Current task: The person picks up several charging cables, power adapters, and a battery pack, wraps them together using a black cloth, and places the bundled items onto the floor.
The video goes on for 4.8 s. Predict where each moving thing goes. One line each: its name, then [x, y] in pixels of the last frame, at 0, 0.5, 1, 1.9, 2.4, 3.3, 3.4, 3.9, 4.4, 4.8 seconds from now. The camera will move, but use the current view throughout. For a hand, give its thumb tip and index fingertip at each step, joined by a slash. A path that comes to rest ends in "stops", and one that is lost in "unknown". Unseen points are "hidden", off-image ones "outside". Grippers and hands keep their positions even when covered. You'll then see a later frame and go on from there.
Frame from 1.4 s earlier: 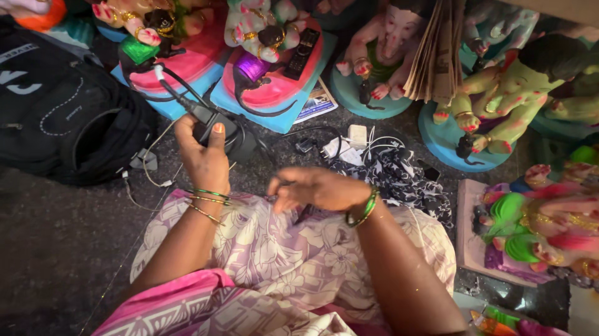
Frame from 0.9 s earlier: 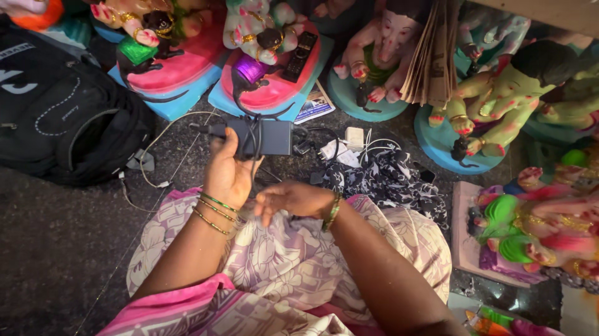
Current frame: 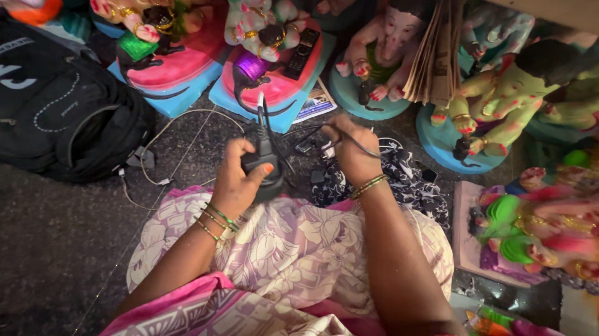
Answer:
black power adapter with cable: [264, 174] [230, 140] [243, 147] [239, 128] [250, 147] [276, 178] [274, 173] [266, 158] [250, 157] [223, 150]
left hand: [269, 166]/[252, 149] [214, 129]/[199, 128] [211, 140]/[232, 136] [209, 131]/[231, 117] [232, 136]/[255, 132] [277, 182]/[270, 157] [274, 177]/[264, 149] [269, 166]/[256, 146] [254, 154]/[235, 139] [218, 144]/[200, 138]
right hand: [323, 128]/[332, 126] [267, 178]/[266, 163] [254, 200]/[248, 184] [323, 139]/[302, 155] [288, 184]/[285, 187] [299, 182]/[307, 186] [298, 187]/[302, 179] [301, 175]/[304, 170] [310, 189]/[318, 179] [257, 217]/[247, 223]

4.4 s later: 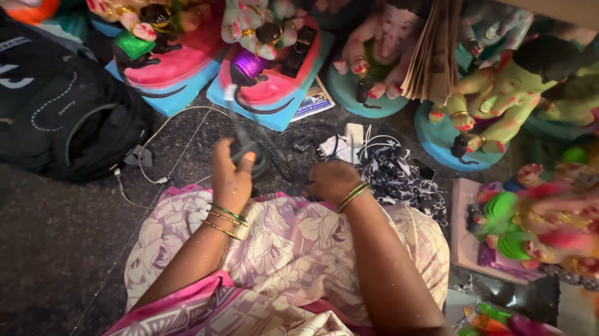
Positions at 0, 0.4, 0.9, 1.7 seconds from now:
black power adapter with cable: [247, 157] [220, 150] [269, 156] [251, 183]
left hand: [251, 154]/[232, 140] [215, 144]/[197, 139] [240, 142]/[248, 140] [248, 168]/[248, 159]
right hand: [308, 189]/[315, 178] [254, 217]/[244, 223] [286, 171]/[291, 164] [337, 142]/[344, 112]

